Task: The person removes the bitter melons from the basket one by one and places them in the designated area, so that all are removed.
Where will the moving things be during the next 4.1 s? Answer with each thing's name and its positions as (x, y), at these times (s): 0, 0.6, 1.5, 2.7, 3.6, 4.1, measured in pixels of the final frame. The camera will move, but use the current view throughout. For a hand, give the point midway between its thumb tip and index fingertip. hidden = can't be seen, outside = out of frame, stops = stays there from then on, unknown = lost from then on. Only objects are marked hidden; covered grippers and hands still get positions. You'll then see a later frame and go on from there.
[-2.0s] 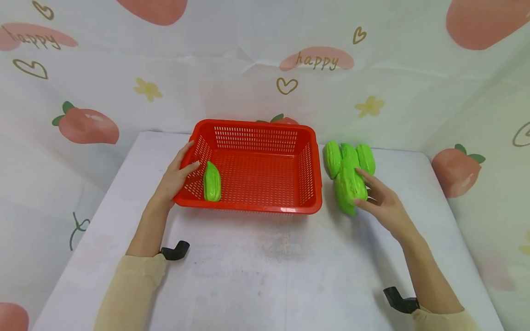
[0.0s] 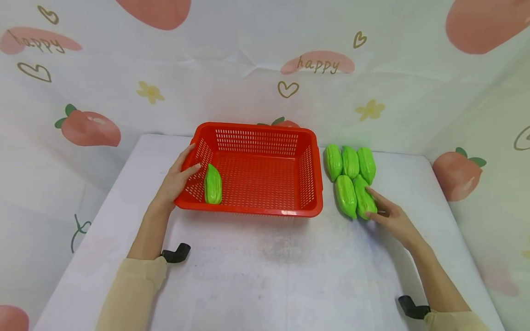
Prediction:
right hand: (366, 200) (369, 199) (369, 188) (321, 177) (274, 169) (254, 168)

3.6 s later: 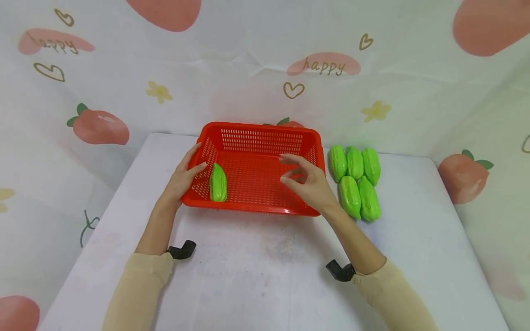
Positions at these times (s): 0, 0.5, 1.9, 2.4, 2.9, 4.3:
green bitter melon: (218, 184) (218, 184) (218, 184) (218, 184) (217, 184) (226, 174)
right hand: (279, 169) (259, 167) (219, 174) (213, 177) (209, 181) (217, 176)

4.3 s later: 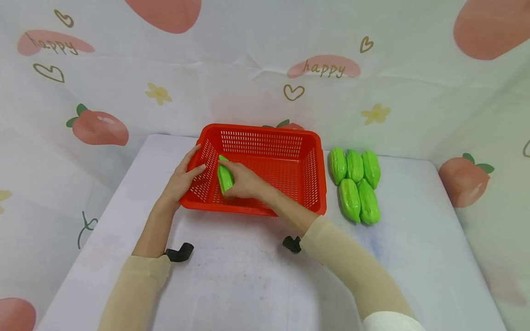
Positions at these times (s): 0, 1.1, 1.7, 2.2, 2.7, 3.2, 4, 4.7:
green bitter melon: (225, 177) (246, 167) (265, 165) (285, 162) (310, 163) (329, 170) (357, 186) (381, 194)
right hand: (217, 178) (239, 165) (259, 163) (280, 159) (306, 161) (327, 167) (357, 182) (383, 192)

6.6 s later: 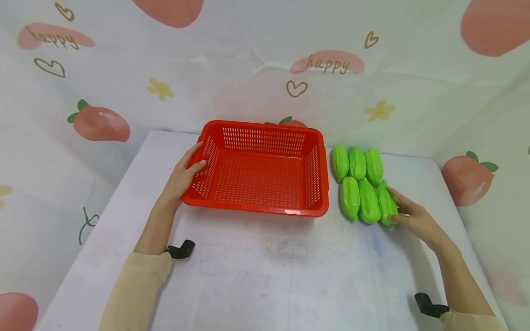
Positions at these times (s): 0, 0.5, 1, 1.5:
right hand: (389, 202) (389, 201) (393, 196) (388, 189)

